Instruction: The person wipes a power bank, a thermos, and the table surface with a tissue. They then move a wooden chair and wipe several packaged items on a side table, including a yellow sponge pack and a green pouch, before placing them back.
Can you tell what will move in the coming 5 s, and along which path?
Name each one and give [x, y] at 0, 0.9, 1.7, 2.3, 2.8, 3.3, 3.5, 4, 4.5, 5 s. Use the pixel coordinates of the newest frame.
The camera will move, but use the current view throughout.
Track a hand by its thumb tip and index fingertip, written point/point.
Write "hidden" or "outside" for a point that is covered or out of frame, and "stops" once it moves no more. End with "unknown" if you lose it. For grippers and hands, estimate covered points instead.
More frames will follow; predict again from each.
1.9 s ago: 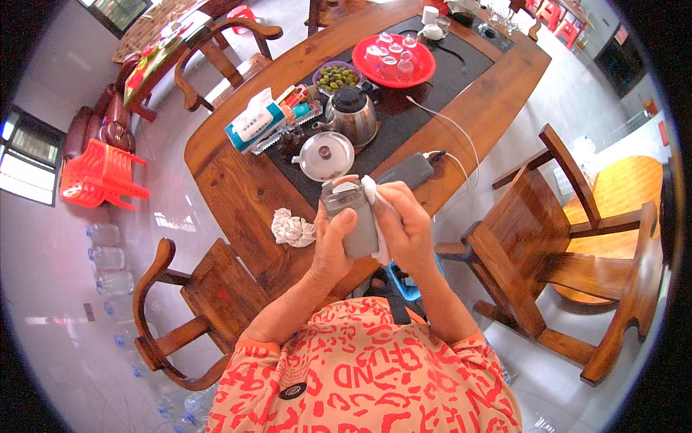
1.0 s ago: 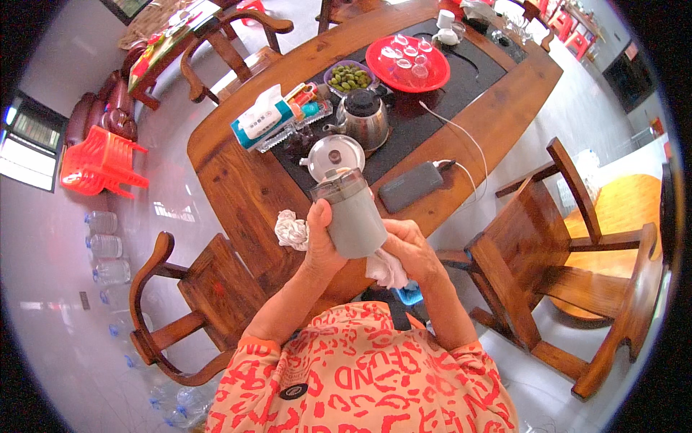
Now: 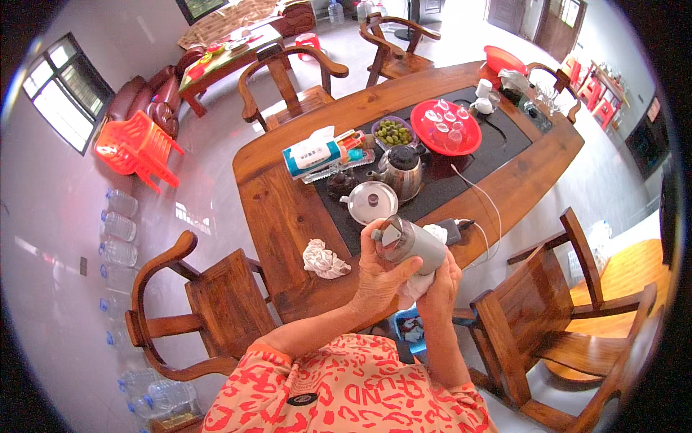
small gray thermos bottle: [410, 245] [397, 275] [411, 262] [417, 250] [422, 248] [427, 251] [426, 249] [439, 197] [440, 187] [441, 186]
white wiping tissue: [419, 276] [420, 281] [423, 302] [426, 288] [429, 284] [432, 286] [429, 290] [428, 299] stops
left hand: [414, 258]/[383, 217] [399, 309]/[402, 253] [405, 282]/[405, 238] [414, 266]/[406, 216] [423, 272]/[424, 219] [425, 278]/[423, 235] [425, 271]/[423, 236] [445, 211]/[430, 186] [442, 201]/[428, 175] [426, 258]/[427, 225]
right hand: [443, 251]/[427, 240] [421, 275]/[416, 262] [423, 268]/[408, 271] [422, 281]/[418, 253] [426, 278]/[424, 248] [432, 278]/[427, 254] [430, 282]/[426, 266] [432, 297]/[429, 286] [428, 300]/[425, 292] [431, 299]/[429, 293]

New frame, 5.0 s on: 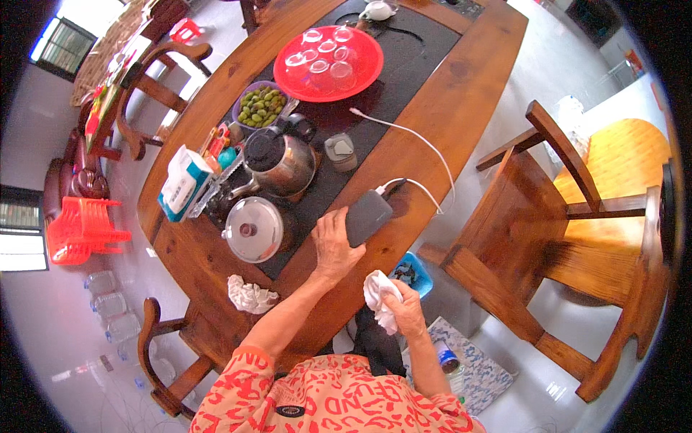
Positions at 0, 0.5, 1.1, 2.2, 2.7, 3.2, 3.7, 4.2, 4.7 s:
white wiping tissue: [381, 298] [393, 307] [402, 308] [460, 194] [476, 177] [420, 158] [413, 199] [394, 236] [358, 270]
dark gray power bank: [364, 219] [394, 172] [381, 165] [367, 192] [365, 197] [362, 199] [357, 197] [352, 205] [352, 205]
white charging cable: [446, 168] [446, 168] [446, 168] [430, 152] [437, 156] [422, 128] [418, 147] stops
left hand: [361, 243]/[344, 206] [395, 198]/[374, 163] [389, 187]/[371, 158] [373, 220]/[358, 186] [370, 225]/[356, 191] [370, 229]/[354, 195] [363, 224]/[347, 193] [362, 256]/[350, 226] [283, 318]/[272, 303]
right hand: [382, 295]/[379, 284] [395, 305]/[391, 295] [405, 302]/[399, 297] [459, 181]/[460, 167] [478, 171]/[481, 160] [423, 169]/[422, 154] [413, 215]/[418, 184] [398, 253]/[395, 232] [355, 288]/[358, 266]

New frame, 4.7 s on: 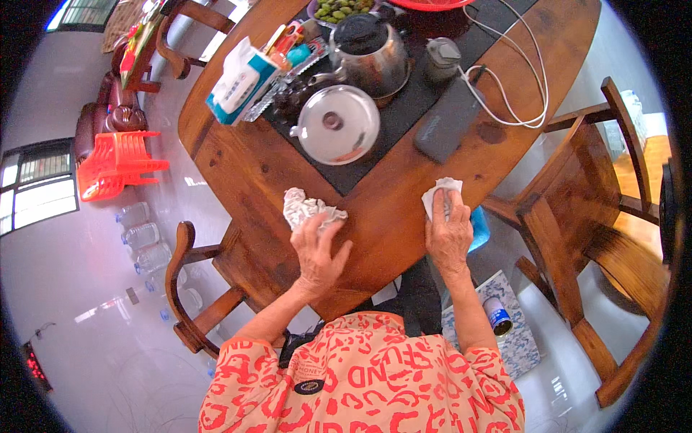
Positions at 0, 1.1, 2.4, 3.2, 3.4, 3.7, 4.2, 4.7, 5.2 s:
white wiping tissue: [441, 197] [329, 209] [390, 197] [300, 241] [325, 250] [369, 229] [402, 236] [333, 226] [356, 250]
crumpled off-white rag: [309, 210] [286, 205] [285, 196] [282, 192] [283, 189] [285, 196] [289, 203] [299, 209] [317, 211]
left hand: [345, 244]/[338, 223] [290, 214]/[281, 202] [285, 204]/[275, 188] [283, 194]/[272, 178] [285, 191]/[272, 177] [287, 201]/[275, 186] [289, 212]/[283, 196] [298, 210]/[295, 192] [315, 203]/[315, 187]
right hand: [433, 217]/[443, 192] [314, 223]/[318, 204] [372, 213]/[381, 196] [295, 269]/[291, 260] [315, 271]/[308, 260] [355, 252]/[354, 235] [375, 253]/[386, 239] [308, 240]/[313, 227] [327, 260]/[340, 256]

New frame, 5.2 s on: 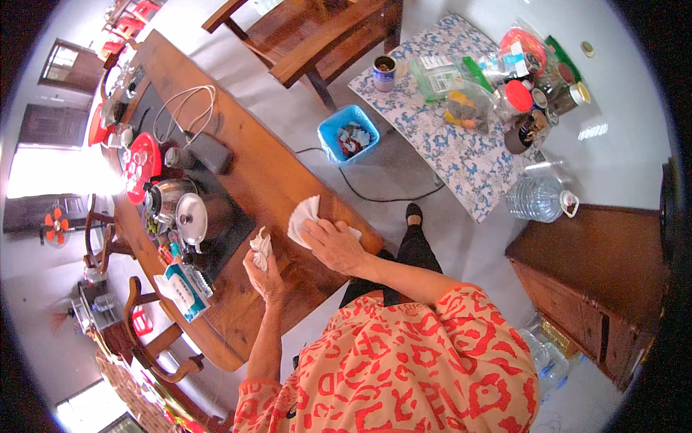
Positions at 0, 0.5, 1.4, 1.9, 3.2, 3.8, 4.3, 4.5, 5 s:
wooden armchair with curved back: [347, 332] [347, 332] [347, 332] [347, 332] [347, 332] [347, 332] [347, 332] [347, 332] [410, 356]
left hand: [270, 254]/[257, 252] [273, 254]/[252, 242] [318, 388]/[300, 392] [330, 398]/[324, 395] [392, 249]/[390, 249] [490, 262]/[488, 257] [493, 313]/[478, 305] [467, 302]/[458, 296] [447, 312]/[443, 305]
right hand: [319, 248]/[306, 233] [348, 227]/[343, 206] [469, 285]/[459, 294] [478, 298]/[465, 304] [443, 299]/[443, 308] [461, 295]/[471, 302] [474, 298]/[483, 312] [479, 305]/[484, 319] [371, 403]/[356, 422]

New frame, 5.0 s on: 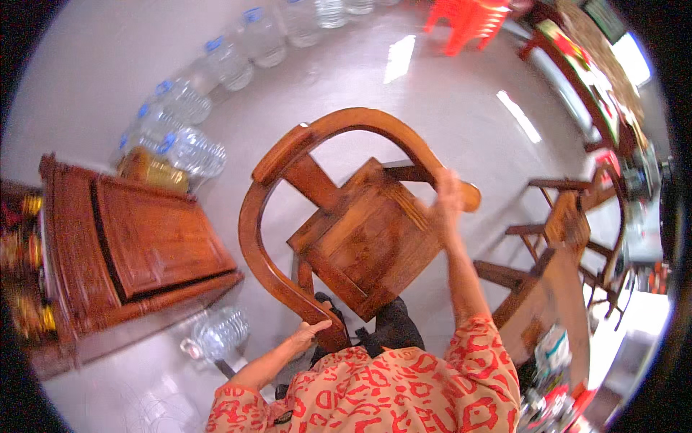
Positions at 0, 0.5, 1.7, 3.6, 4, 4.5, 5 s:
white wiping tissue: [470, 389] [470, 389] [470, 389] [470, 389] [470, 389] [470, 389] [443, 390]
wooden armchair with curved back: [359, 222] [340, 229] [258, 258] [357, 355] stops
left hand: [330, 324]/[330, 315] [320, 311]/[312, 306] [233, 312]/[226, 309] [322, 414]/[325, 412] [341, 405]/[346, 401] [370, 421]/[376, 430] [432, 405]/[439, 407]
right hand: [419, 196]/[444, 170] [432, 179]/[443, 170] [359, 230]/[379, 218] [278, 340]/[281, 327] [259, 377]/[261, 370] [302, 404]/[304, 405] [306, 400]/[307, 400]

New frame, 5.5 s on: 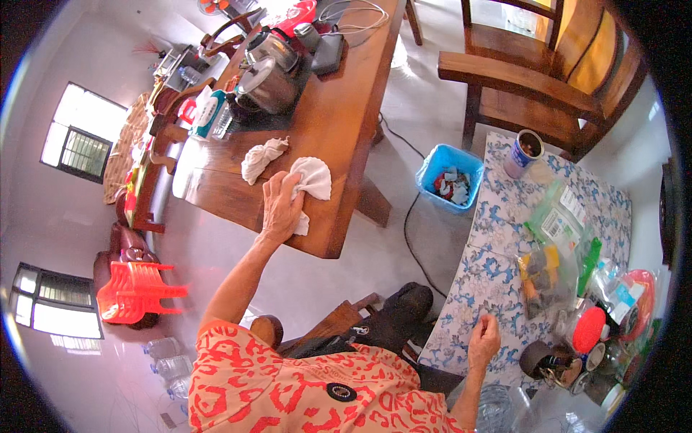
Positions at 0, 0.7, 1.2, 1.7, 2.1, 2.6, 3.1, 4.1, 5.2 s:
white wiping tissue: [308, 186] [297, 204] [318, 197] [480, 316] [537, 310] [527, 309] [476, 312] [492, 282] [514, 334]
clear pack of yellow and gray sponges: [544, 279] [544, 279] [544, 279] [544, 279] [544, 279] [526, 274] [490, 308] [480, 316] [484, 302]
left hand: [301, 194]/[300, 177] [294, 198]/[286, 194] [314, 197]/[320, 183] [467, 317]/[478, 305] [520, 247]/[517, 226] [513, 273]/[521, 255] [470, 301]/[476, 285] [469, 290]/[468, 291] [467, 282]/[475, 282]
right hand: [481, 323]/[484, 317] [479, 318]/[482, 315] [474, 317]/[480, 314] [462, 324]/[475, 314] [526, 314]/[542, 304] [515, 316]/[526, 302] [469, 321]/[481, 311] [484, 289]/[493, 278] [508, 329]/[527, 323]

